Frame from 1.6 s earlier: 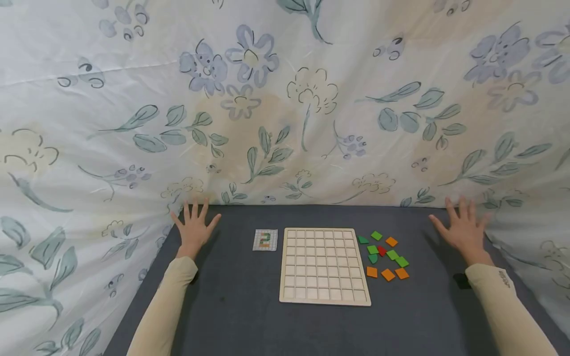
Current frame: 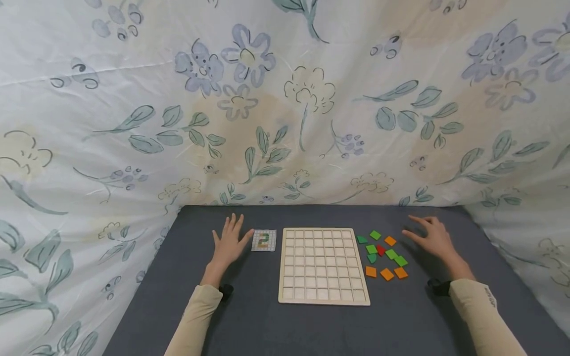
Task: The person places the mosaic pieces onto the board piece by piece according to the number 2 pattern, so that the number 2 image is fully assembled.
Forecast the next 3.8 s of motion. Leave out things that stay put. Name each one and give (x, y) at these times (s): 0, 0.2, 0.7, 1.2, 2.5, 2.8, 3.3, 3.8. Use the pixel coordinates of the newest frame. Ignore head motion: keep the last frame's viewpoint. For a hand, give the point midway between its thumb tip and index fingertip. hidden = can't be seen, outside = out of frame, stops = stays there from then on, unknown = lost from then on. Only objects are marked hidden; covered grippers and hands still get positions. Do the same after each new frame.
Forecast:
orange square tile: (390, 240) (390, 240) (390, 240) (390, 240) (390, 238) (389, 238) (387, 235) (378, 232)
left hand: (249, 223) (253, 227) (267, 239) (279, 252) unknown
right hand: (411, 225) (407, 228) (399, 237) (395, 242) (398, 242) (396, 243) (394, 239) (385, 236)

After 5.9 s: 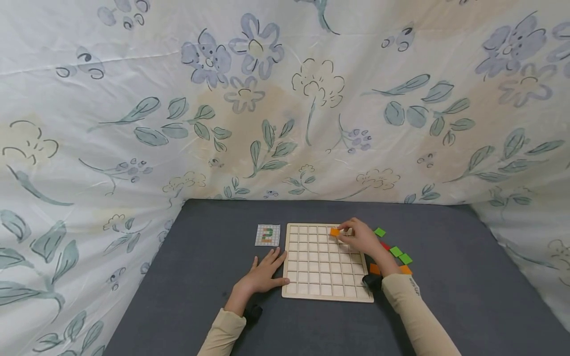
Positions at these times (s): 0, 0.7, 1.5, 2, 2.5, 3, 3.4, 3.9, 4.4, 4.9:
orange square tile: (335, 232) (324, 235) (314, 238) stops
right hand: (340, 235) (329, 237) (318, 240) (318, 240) (317, 240) (318, 240) (323, 239) (333, 237) (341, 234) (350, 233)

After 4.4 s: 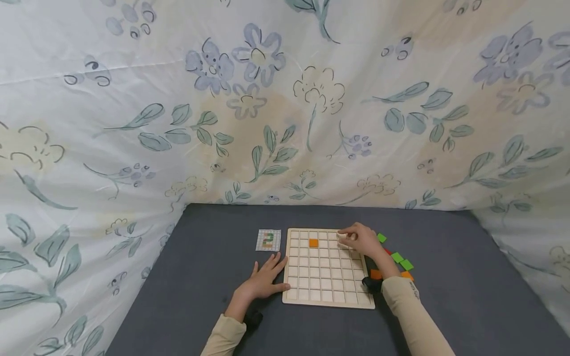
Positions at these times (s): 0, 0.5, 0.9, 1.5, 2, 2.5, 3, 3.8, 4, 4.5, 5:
light green square tile: (381, 238) (381, 238) (381, 238) (381, 238) (381, 238) (381, 238) (381, 238) (374, 234) (371, 233) (359, 234) (350, 234)
right hand: (342, 239) (350, 237) (357, 237) (370, 237) (380, 238) (385, 239) (388, 241) (380, 236) (378, 236) (365, 235) (355, 236)

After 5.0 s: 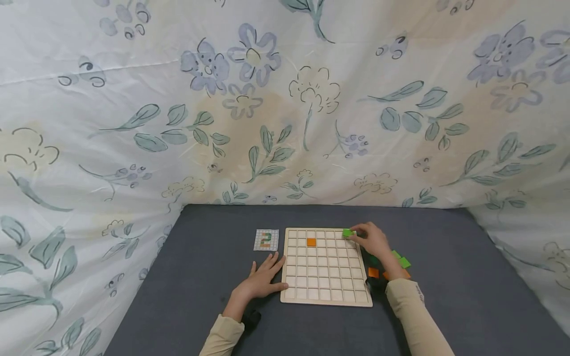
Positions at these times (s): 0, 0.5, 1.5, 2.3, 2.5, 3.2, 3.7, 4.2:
light green square tile: (347, 232) (339, 235) (326, 239) (321, 242) stops
right hand: (352, 235) (344, 236) (330, 241) (325, 242) (325, 243) (330, 241) (337, 240) (346, 238)

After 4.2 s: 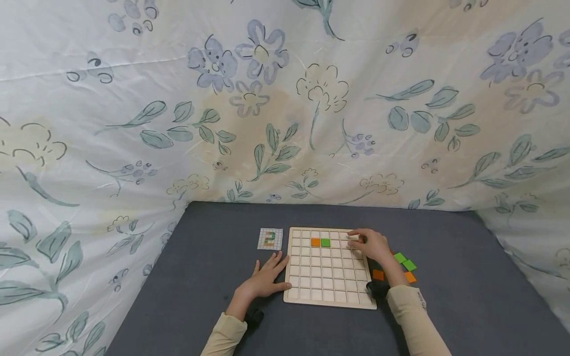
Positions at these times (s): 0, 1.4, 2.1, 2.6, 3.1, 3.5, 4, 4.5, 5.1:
dark green rounded tile: (371, 241) (371, 241) (368, 240) (365, 237) (359, 237) (352, 238) (345, 239) (339, 241) (336, 242)
right hand: (351, 239) (369, 241) (368, 241) (364, 239) (358, 239) (352, 239) (344, 241) (338, 242) (334, 244)

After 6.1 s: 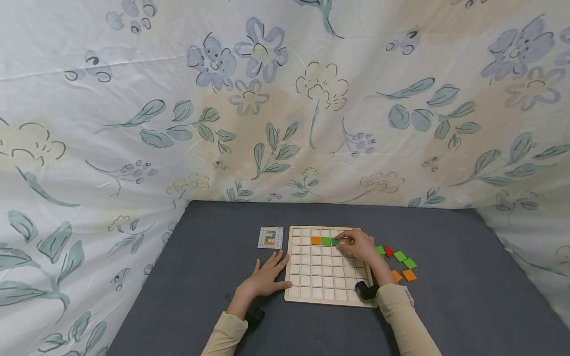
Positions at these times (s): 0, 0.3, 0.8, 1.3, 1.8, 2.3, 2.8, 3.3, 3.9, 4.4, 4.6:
light green square tile: (380, 250) (380, 250) (380, 250) (380, 250) (380, 250) (380, 250) (380, 250) (379, 249) (378, 249) (373, 246) (368, 246)
right hand: (338, 244) (341, 244) (349, 245) (360, 246) (367, 249) (376, 251) (384, 251) (386, 251) (385, 251) (379, 249) (374, 249)

